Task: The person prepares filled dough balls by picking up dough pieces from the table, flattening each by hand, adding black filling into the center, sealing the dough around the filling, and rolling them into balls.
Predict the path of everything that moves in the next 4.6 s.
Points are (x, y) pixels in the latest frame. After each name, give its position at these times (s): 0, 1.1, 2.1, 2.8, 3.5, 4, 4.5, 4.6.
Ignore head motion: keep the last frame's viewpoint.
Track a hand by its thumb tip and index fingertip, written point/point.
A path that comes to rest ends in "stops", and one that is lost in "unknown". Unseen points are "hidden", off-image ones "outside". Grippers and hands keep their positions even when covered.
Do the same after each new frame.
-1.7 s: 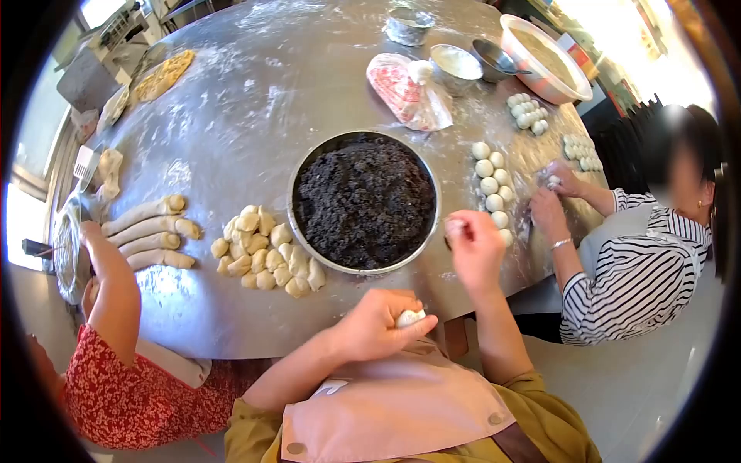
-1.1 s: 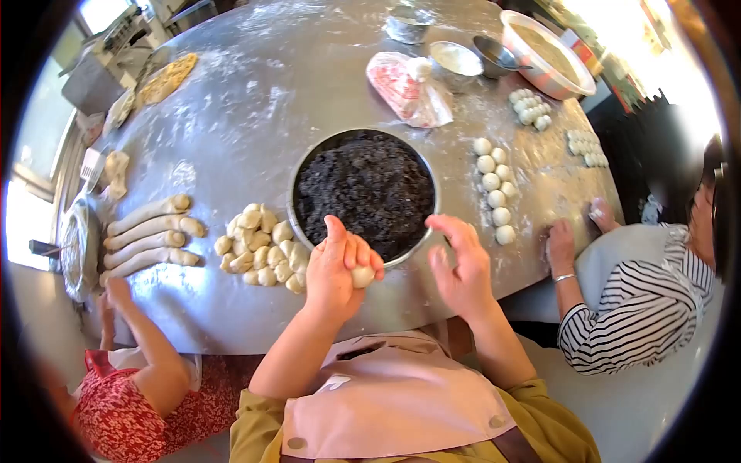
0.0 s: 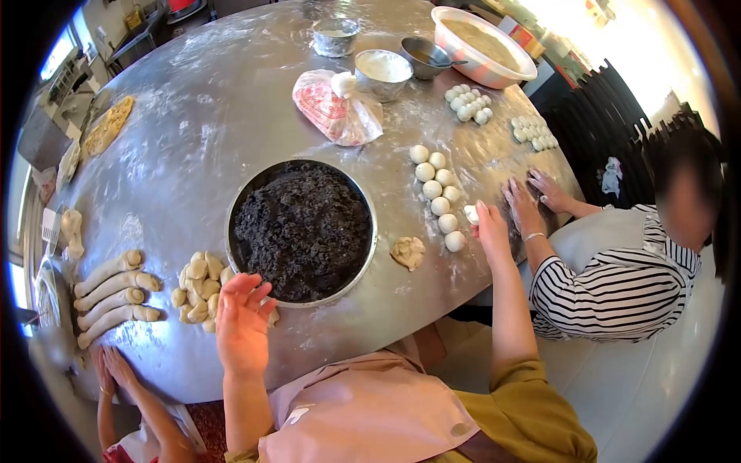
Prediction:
filled dough ball: (472, 214) (450, 214) stops
pale dough piece: hidden hidden hidden hidden (220, 358) (282, 265) (273, 251) (273, 252)
left hand: (226, 298)/(243, 279) (172, 311)/(154, 296) (215, 346)/(211, 340) (227, 347)/(194, 336) (208, 348)/(215, 340) (258, 250)/(278, 243) (260, 238)/(272, 226) (261, 237)/(272, 226)
right hand: (479, 203)/(474, 211) (379, 259)/(380, 257) (372, 266)/(373, 264) (292, 225)/(291, 202) (261, 219)/(264, 210) (273, 243)/(272, 230) (279, 247)/(268, 231) (279, 247)/(268, 235)

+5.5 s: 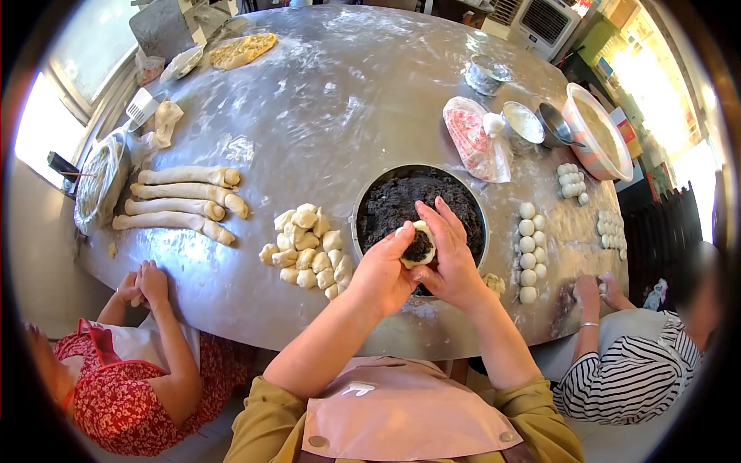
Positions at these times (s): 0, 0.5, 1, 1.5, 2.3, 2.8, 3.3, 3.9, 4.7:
pale dough piece: (418, 244) (416, 251) (449, 235) hidden hidden (441, 263) (444, 308) (418, 301) (419, 282)
left hand: (410, 226)/(422, 222) (423, 240)/(432, 232) (450, 241)/(455, 223) (466, 251)/(475, 226) (451, 316)/(463, 248) (441, 276)/(442, 263) (456, 309)/(451, 305) (391, 238)/(402, 290) (365, 247)/(430, 234)
right hand: (405, 273)/(423, 214) (430, 248)/(422, 232) (476, 225)/(457, 218) (480, 229)/(444, 219) (443, 224)/(463, 192) (436, 264)/(440, 226) (504, 260)/(508, 253) (489, 285)/(502, 265) (446, 274)/(412, 269)

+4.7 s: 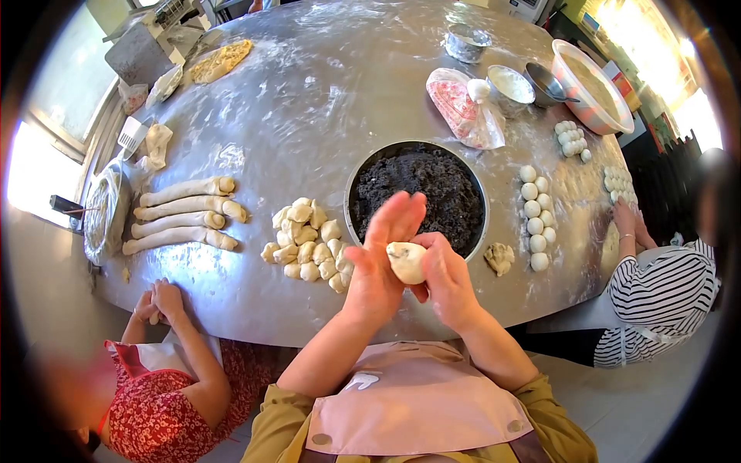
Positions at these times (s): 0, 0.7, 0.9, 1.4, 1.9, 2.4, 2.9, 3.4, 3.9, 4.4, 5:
pale dough piece: (406, 262) (483, 257) (500, 255) (565, 257) (552, 251) stops
pale dough piece: hidden hidden hidden hidden hidden hidden hidden (283, 253) (287, 256) (265, 270) (289, 301)
left hand: (341, 232)/(410, 210) (421, 245)/(451, 252) (413, 259)/(433, 210) (322, 264)/(336, 256) (306, 278)/(319, 272) (301, 285)/(279, 268) (308, 283)/(275, 263) (291, 258)/(269, 244) (291, 259)/(281, 256) (250, 268)/(257, 266) (293, 302)/(286, 296)
right hand: (434, 249)/(402, 249) (443, 253)/(409, 249) (526, 237)/(490, 240) (561, 249)/(563, 261) (561, 240)/(554, 250) (519, 270)/(512, 274) (464, 267)/(466, 272) (461, 264)/(463, 258) (463, 261)/(471, 249) (466, 262)/(472, 250) (461, 266)/(463, 269)

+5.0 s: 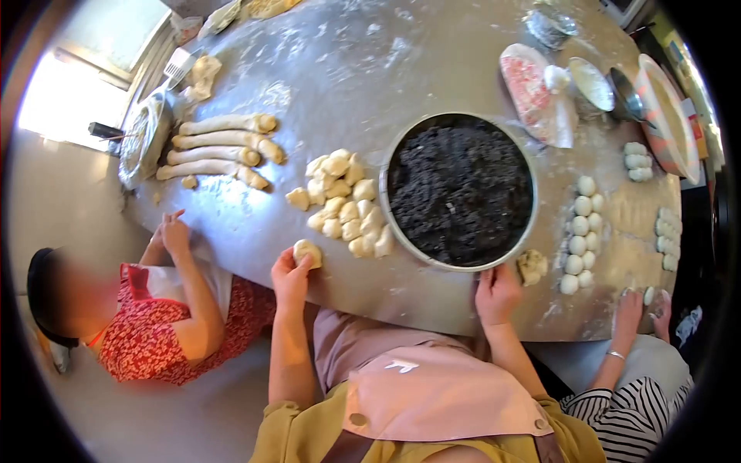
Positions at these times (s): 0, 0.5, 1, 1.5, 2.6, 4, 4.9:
round metal pan of black filling: (460, 191) (464, 194) (460, 196) (458, 234) (456, 241) stops
pale dough piece: (307, 253) (320, 248) (364, 260) (382, 267) (436, 276) (443, 257) (441, 271)
left hand: (309, 255)/(305, 247) (309, 245)/(322, 227) (368, 248)/(377, 236) (391, 264)/(398, 246) (436, 259)/(452, 255) (448, 242)/(455, 235) (449, 265)/(457, 245)
right hand: (490, 265)/(491, 269) (507, 253)/(504, 260) (494, 252)/(492, 260) (469, 303)/(470, 305) (481, 250)/(494, 236) (469, 264)/(472, 252) (418, 301)/(443, 245)

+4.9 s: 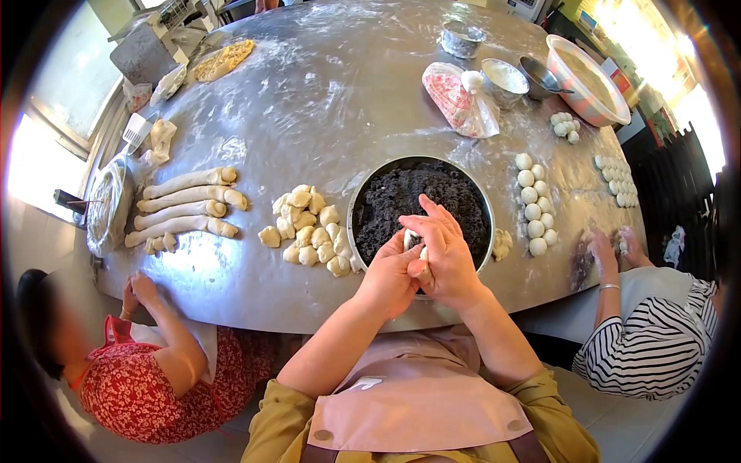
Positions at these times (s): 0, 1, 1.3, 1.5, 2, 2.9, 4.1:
pale dough piece: (416, 247) (430, 249) (424, 251) (420, 254) (417, 255) (412, 258) (407, 265)
left hand: (421, 242)/(423, 226) (414, 236)/(433, 231) (372, 269)/(390, 200) (428, 288)/(401, 204) (434, 297)/(439, 242) (422, 268)/(420, 244) (350, 219)/(384, 256)
right hand: (404, 267)/(410, 221) (422, 247)/(422, 204) (416, 232)/(411, 236) (409, 241)/(423, 207) (386, 270)/(415, 199) (408, 265)/(412, 245) (441, 273)/(453, 236)

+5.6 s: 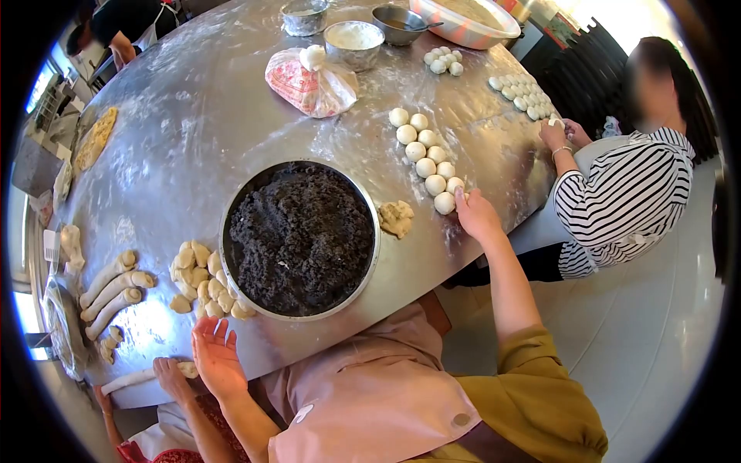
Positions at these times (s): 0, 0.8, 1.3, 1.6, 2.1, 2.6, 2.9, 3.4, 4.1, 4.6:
pale dough piece: hidden (204, 312) (209, 338) (212, 341) (216, 346) (238, 331) (283, 279) (279, 263) (269, 257) (274, 265)
left hand: (193, 334)/(203, 320) (213, 318)/(196, 305) (211, 333)/(201, 331) (211, 332)/(197, 319) (215, 349)/(204, 341) (216, 321)/(231, 304) (256, 267)/(275, 257) (249, 249)/(270, 235) (258, 249)/(261, 237) (263, 253)/(273, 242)
right hand: (459, 190)/(470, 200) (362, 242)/(355, 233) (351, 231)/(343, 229) (323, 236)/(322, 214) (281, 260)/(276, 231) (302, 257)/(293, 248) (280, 269)/(273, 253) (276, 260)/(259, 240) (296, 242)/(279, 229) (270, 307)/(257, 235)

